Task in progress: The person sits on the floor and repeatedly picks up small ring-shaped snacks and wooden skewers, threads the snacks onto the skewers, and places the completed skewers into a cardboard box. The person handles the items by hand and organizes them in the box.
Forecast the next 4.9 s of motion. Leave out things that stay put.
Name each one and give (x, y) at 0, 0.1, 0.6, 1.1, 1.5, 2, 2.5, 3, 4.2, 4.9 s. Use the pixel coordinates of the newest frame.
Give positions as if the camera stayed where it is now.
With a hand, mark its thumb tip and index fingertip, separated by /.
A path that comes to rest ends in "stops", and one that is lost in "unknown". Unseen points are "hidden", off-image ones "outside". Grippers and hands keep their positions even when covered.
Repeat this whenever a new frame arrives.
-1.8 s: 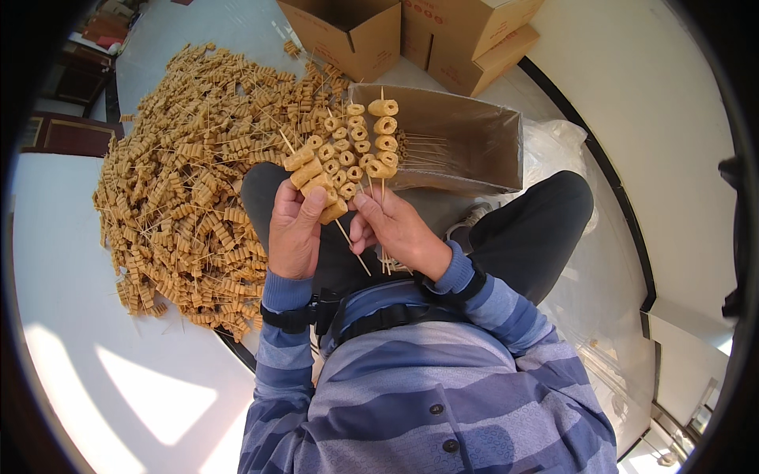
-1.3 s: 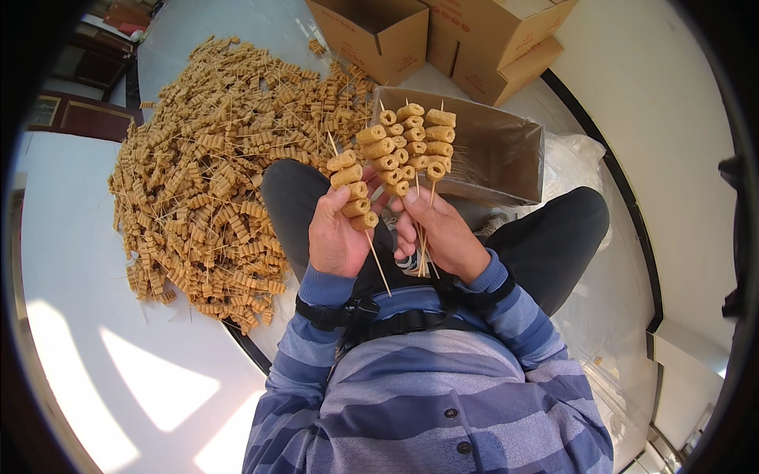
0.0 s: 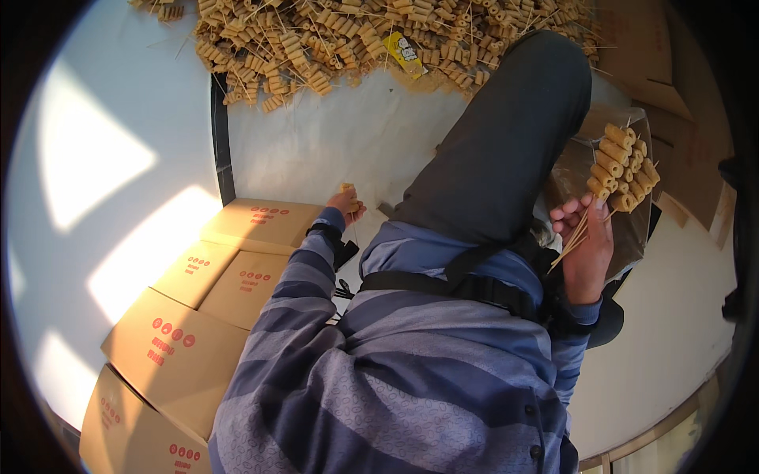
bunch of snack skewers: (623, 168) (616, 165) (592, 159) (591, 159) (585, 158) (577, 155) (577, 154) (577, 152) (612, 178) (594, 166)
skewer of ring snacks: (350, 196) (362, 214) (361, 243) (362, 242) (360, 241) (360, 240) (364, 239) (365, 237) (383, 37) outside
left hand: (353, 188)/(354, 195) (361, 205)/(363, 212) (357, 232)/(362, 240) (361, 231)/(362, 240) (358, 229)/(360, 237) (357, 229)/(360, 237) (359, 229)/(362, 236) (360, 226)/(364, 232) (357, 36)/(443, 47) unknown
right hand: (601, 202)/(584, 202) (594, 201)/(574, 202) (577, 201)/(557, 205) (574, 202)/(554, 206) (567, 203)/(546, 211) (560, 204)/(539, 210) unknown

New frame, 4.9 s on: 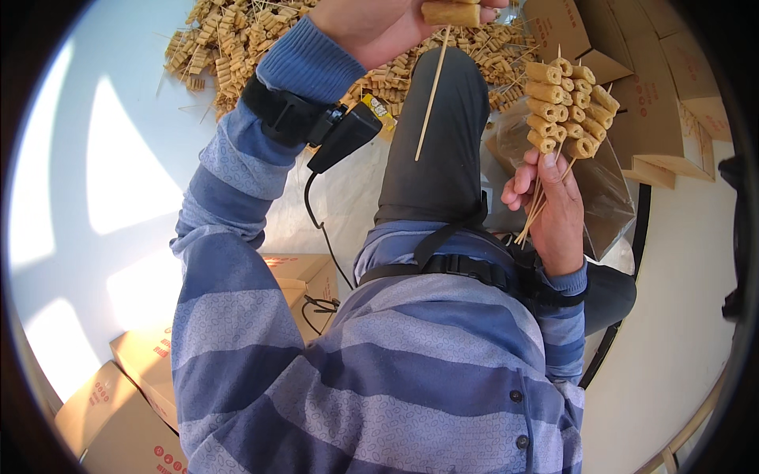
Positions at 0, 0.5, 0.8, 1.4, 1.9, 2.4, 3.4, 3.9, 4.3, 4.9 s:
bunch of snack skewers: (567, 109) (564, 109) (566, 110) (555, 119) (537, 97) (438, 134) (612, 161) (634, 192) (622, 193) (622, 170)
skewer of ring snacks: (452, 8) (464, 83) (468, 124) (461, 150) (441, 173) (484, 203) (484, 203) (512, 187) (539, 171) (603, 133)
right hand: (557, 154)/(528, 158) (557, 150)/(530, 155) (551, 150)/(522, 154) (534, 153)/(508, 160) (536, 140)/(517, 151) (453, 175)/(444, 195) (598, 187)/(582, 189) (616, 208)/(601, 205) (607, 210)/(592, 207) (607, 191)/(593, 184)

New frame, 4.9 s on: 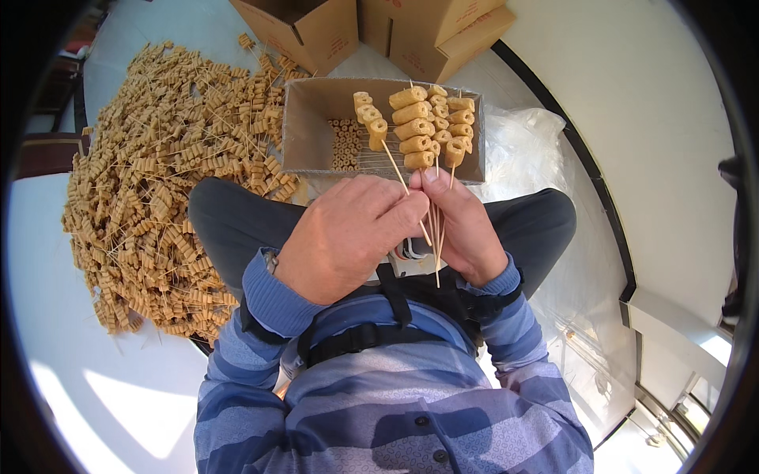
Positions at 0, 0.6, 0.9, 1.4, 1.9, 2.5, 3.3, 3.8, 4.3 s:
bunch of snack skewers: (432, 126) (422, 114) (395, 136) (389, 146) (369, 156) (359, 164) (369, 161) (354, 164) (350, 168)
skewer of ring snacks: (371, 121) (387, 147) (351, 177) (298, 187) (318, 194) (325, 200) (328, 190) (314, 194) (316, 198)
left hand: (394, 228)/(426, 201) (359, 244)/(371, 225) (311, 194)/(339, 186) (255, 170)/(293, 146) (279, 171)/(310, 152) (286, 176)/(339, 157) (302, 173)/(327, 170) (267, 183)/(320, 154) (274, 178)/(331, 158)
right hand: (434, 171)/(411, 183) (404, 172)/(390, 191) (389, 214)/(381, 243) (387, 209)/(371, 223) (375, 214)/(359, 234) (361, 221)/(355, 241) (338, 238)/(345, 218) (362, 217)/(348, 239) (355, 221)/(340, 239)

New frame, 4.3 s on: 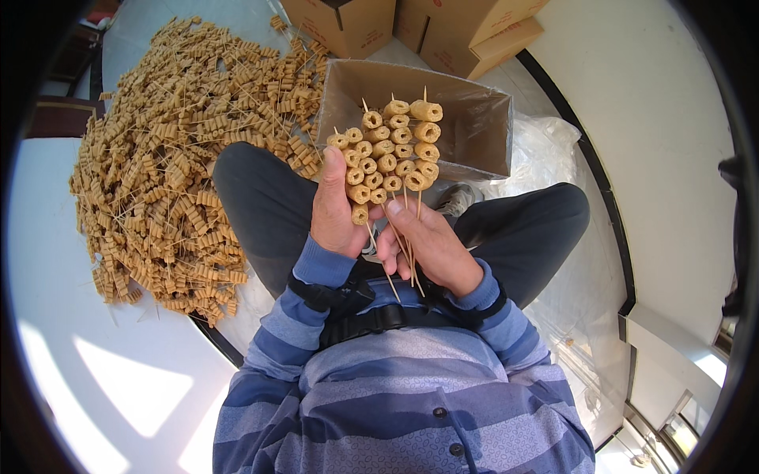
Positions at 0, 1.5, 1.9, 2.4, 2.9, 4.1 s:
bunch of snack skewers: (394, 149) (374, 164) (373, 166) (370, 169) (371, 154) (391, 143)
skewer of ring snacks: (353, 177) (332, 182) (332, 182) (331, 180) (345, 169) (377, 160)
left hand: (321, 148)/(374, 139) (307, 150)/(368, 134) (307, 151)/(365, 134) (305, 147)/(379, 135) (317, 139)/(372, 124) (393, 164)/(400, 137)
right hand: (394, 201)/(375, 218) (402, 210)/(393, 222) (400, 217)/(388, 233) (395, 226)/(386, 248) (368, 227)/(418, 140) (393, 193)/(417, 130)

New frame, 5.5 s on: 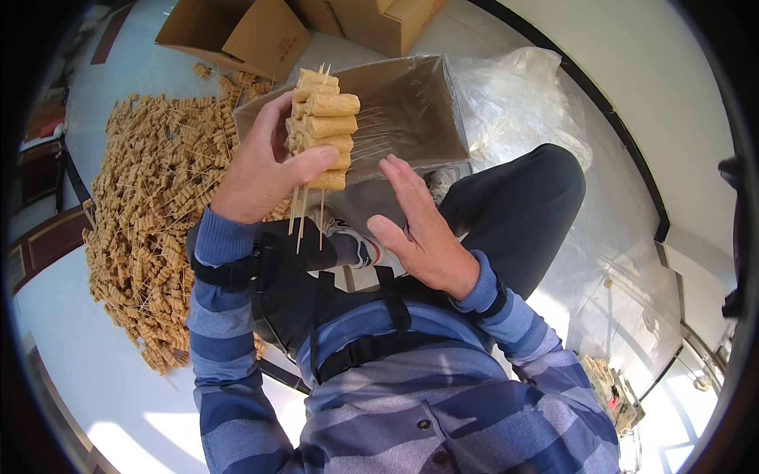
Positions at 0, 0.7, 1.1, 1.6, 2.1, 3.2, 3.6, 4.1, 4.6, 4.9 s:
bunch of snack skewers: (323, 128) (403, 148) (403, 133) (401, 143) (417, 157) (406, 144) (406, 144) hidden hidden hidden
left hand: (330, 148)/(312, 98) (397, 163)/(397, 134) (402, 147)/(391, 114) (396, 163)/(387, 127) (409, 168)/(405, 144) (378, 143)/(379, 119) (147, 258)/(144, 249) (263, 276)/(262, 270) (215, 276)/(208, 280) (191, 287)/(182, 290)
right hand: (369, 224)/(387, 165) (475, 137)/(467, 123) (467, 154)/(464, 130) (471, 157)/(463, 137) (461, 162)/(454, 138) (453, 146)/(453, 139) (426, 160)/(424, 153) (327, 219)/(332, 206) (330, 227)/(336, 216) (325, 235)/(332, 225)

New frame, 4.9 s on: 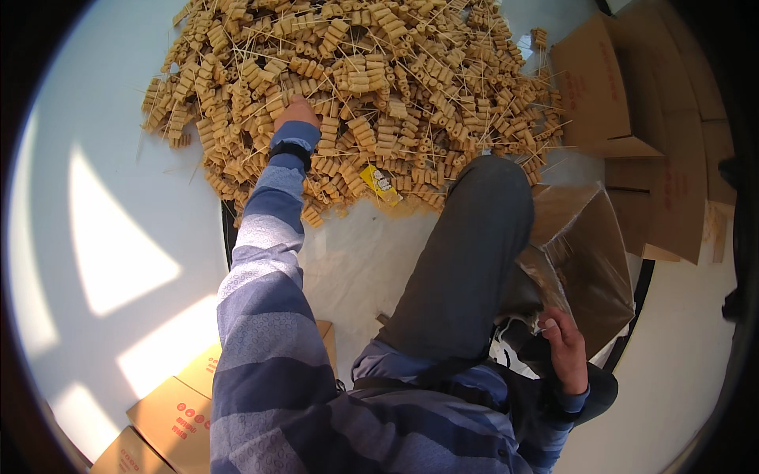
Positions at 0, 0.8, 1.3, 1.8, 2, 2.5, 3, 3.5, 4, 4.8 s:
skewer of ring snacks: hidden hidden (253, 10) (406, 161) (499, 213) (502, 227) (506, 258) (575, 250) (516, 206) (566, 221)
skewer of ring snacks: hidden hidden hidden (476, 358) (462, 389) (598, 253) (532, 245) (594, 243) (535, 196) (582, 224)
skewer of ring snacks: hidden hidden hidden hidden hidden hidden hidden hidden (458, 154) (557, 218)
left hand: (310, 115)/(295, 102) (321, 107)/(313, 103) (279, 40)/(267, 56) (501, 185)/(496, 229) (529, 266)/(518, 296) (522, 296)/(509, 312) (501, 335)/(488, 335) (351, 180)/(348, 174) (435, 254)/(435, 263) (261, 147)/(275, 157)
right hand: (550, 323)/(547, 314) (544, 324)/(543, 312) (541, 321)/(538, 305) (540, 309)/(564, 282) (523, 332)/(527, 317) (556, 308)/(543, 305) (519, 305)/(504, 300) (552, 289)/(539, 281) (514, 257)/(491, 253) (539, 264)/(532, 261)

